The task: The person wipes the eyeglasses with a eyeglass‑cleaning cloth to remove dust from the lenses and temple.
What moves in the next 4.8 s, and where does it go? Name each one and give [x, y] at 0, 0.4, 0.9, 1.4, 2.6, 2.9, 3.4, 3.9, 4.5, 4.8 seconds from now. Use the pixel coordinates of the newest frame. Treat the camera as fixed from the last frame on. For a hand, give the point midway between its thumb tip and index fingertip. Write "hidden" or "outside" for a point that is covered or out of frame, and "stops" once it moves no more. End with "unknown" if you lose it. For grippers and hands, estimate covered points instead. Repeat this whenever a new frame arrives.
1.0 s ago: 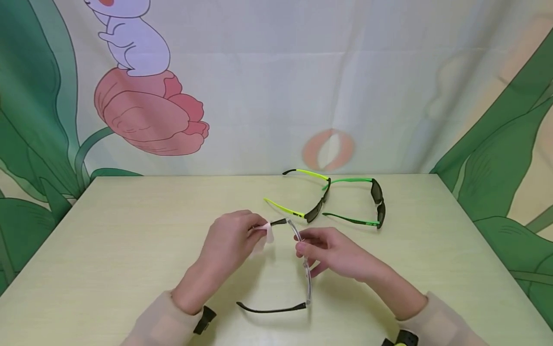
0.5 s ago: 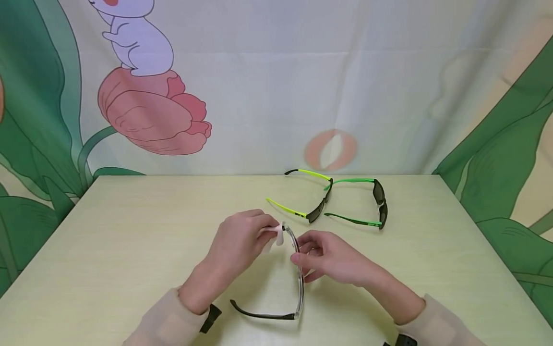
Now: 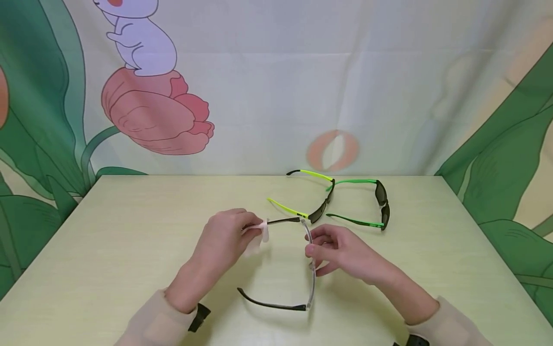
silver sunglasses with black temples: [311, 262] [316, 260] [306, 261] [299, 266] [312, 257] [316, 249] [312, 227] [293, 212] [268, 208] [262, 203]
pale pink cleaning cloth: [259, 235] [253, 239] [262, 232] [275, 233] [247, 240] [237, 244] [218, 258] [221, 273] [225, 284] [225, 287]
left hand: [258, 224] [253, 223] [258, 221] [270, 223] [246, 226] [237, 228] [224, 239] [225, 255] [231, 264] [230, 267]
right hand: [296, 237] [300, 235] [291, 235] [284, 240] [296, 232] [299, 227] [299, 211] [284, 199] [264, 194] [260, 192]

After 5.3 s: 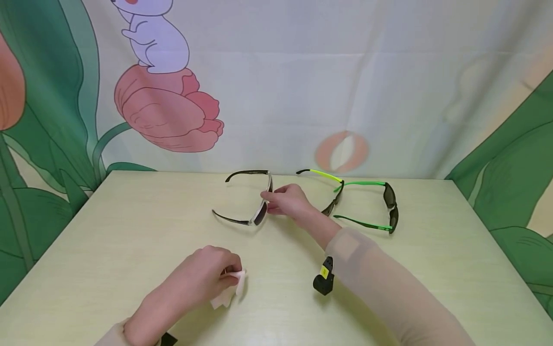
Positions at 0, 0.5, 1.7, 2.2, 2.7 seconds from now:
pale pink cleaning cloth: [232, 288] [232, 291] [223, 276] [199, 262] [180, 255]
left hand: [236, 269] [237, 271] [229, 257] [208, 245] [186, 241]
right hand: [263, 192] [259, 191] [288, 203] [336, 206] [363, 214]

